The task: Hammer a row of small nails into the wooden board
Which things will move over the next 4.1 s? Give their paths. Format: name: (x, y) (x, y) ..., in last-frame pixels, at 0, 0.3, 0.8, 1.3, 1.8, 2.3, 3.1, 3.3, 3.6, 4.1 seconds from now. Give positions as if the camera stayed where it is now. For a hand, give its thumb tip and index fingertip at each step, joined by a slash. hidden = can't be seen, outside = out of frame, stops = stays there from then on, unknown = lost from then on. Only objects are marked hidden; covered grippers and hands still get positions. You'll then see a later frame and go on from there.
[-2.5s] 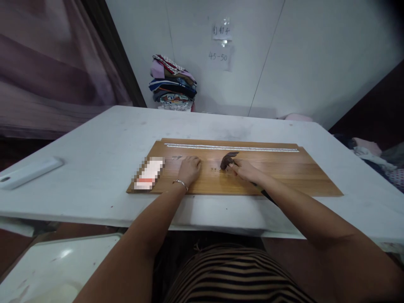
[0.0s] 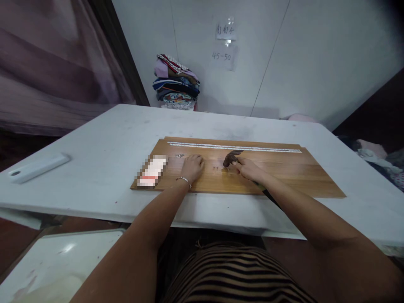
claw hammer: (230, 157) (230, 157) (230, 158) (230, 158) (234, 155) (231, 147) (218, 148) (221, 152) (223, 157) (223, 157)
left hand: (202, 162)/(203, 165) (202, 162)/(203, 165) (202, 162)/(203, 165) (203, 162)/(203, 165) (203, 162)/(203, 164) (238, 147)/(236, 154) (215, 155)/(211, 156) (218, 159)/(216, 159) (221, 164)/(217, 163) (221, 164)/(217, 164)
right hand: (232, 163)/(231, 168) (233, 163)/(232, 167) (233, 163)/(232, 168) (233, 163)/(233, 168) (235, 161)/(235, 165) (224, 157)/(227, 154) (280, 166)/(280, 167) stops

